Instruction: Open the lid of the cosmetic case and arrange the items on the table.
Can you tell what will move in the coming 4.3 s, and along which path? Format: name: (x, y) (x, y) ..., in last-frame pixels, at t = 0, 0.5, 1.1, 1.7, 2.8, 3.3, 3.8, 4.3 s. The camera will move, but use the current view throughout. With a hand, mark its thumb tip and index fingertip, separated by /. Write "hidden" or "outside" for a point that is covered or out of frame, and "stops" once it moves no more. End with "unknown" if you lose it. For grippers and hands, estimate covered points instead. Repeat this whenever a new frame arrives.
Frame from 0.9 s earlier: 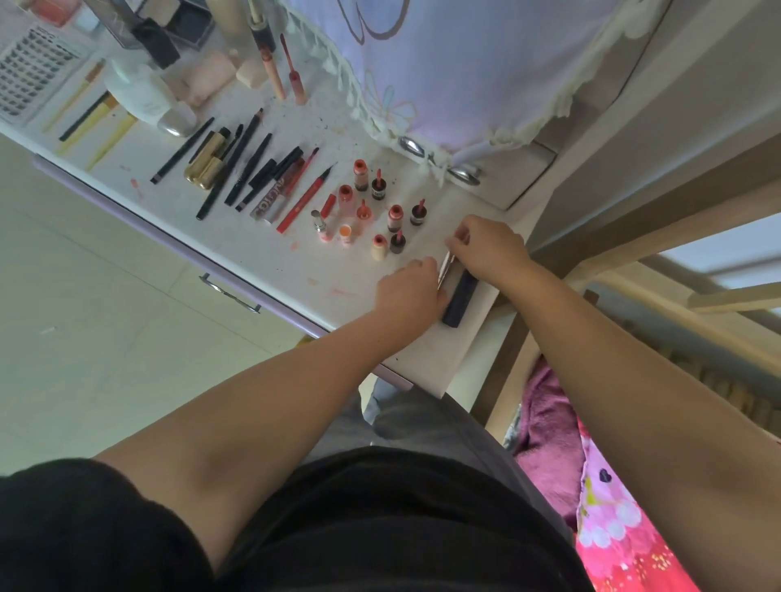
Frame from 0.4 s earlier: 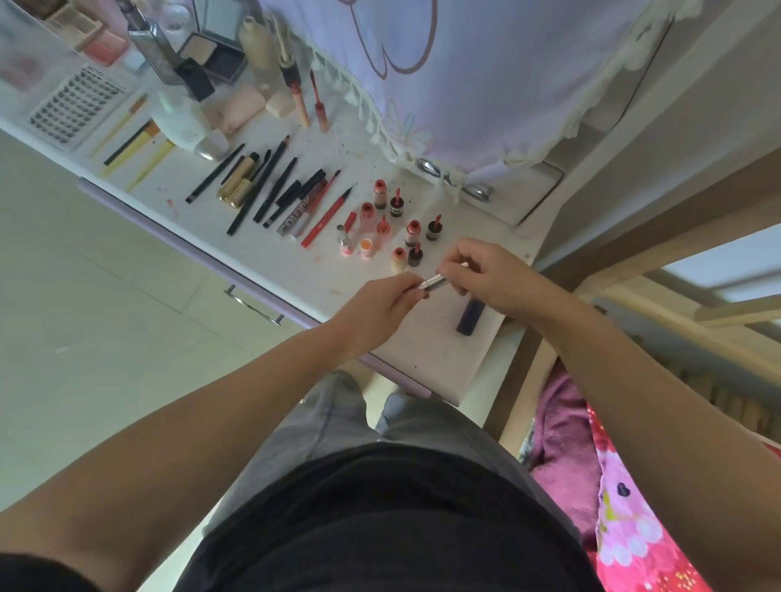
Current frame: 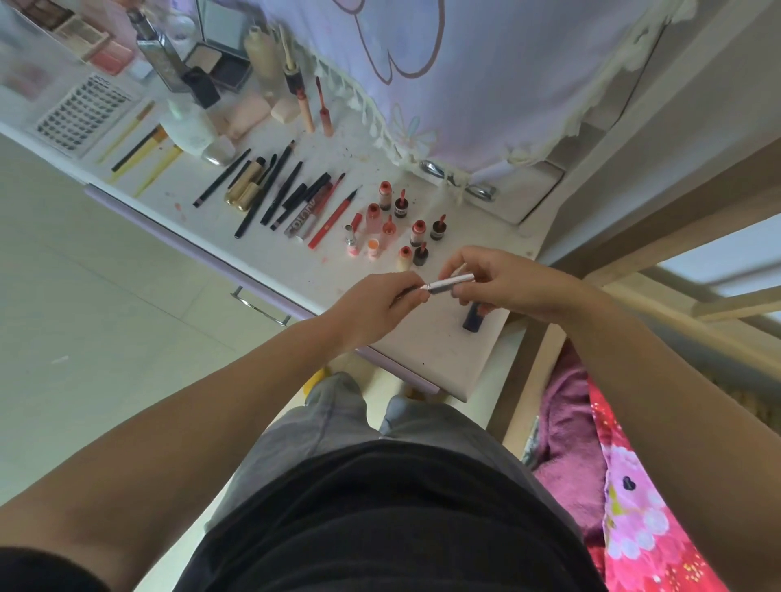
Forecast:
silver mascara tube: (422, 289) (421, 299) (378, 273) (385, 272) stops
white mascara cap with wand: (451, 282) (479, 282) (454, 274) (403, 278) stops
dark navy cosmetic bottle: (472, 320) (472, 320) (472, 320) (472, 320) (467, 306) (425, 307) (443, 288) (442, 288)
dark navy bottle cap: (489, 282) (489, 282) (489, 282) (489, 282) (477, 297) (533, 249) (479, 258) (462, 269)
left hand: (425, 287)/(424, 293) (419, 293)/(419, 316) (376, 279)/(379, 267) (387, 280)/(387, 269) (470, 305)/(452, 301) (432, 310)/(425, 316) (450, 292)/(442, 287) (447, 295)/(435, 281)
right hand: (447, 286)/(441, 285) (477, 285)/(473, 282) (446, 281)/(437, 276) (400, 286)/(400, 277) (473, 278)/(479, 289) (533, 232)/(528, 245) (468, 262)/(471, 246) (455, 280)/(460, 247)

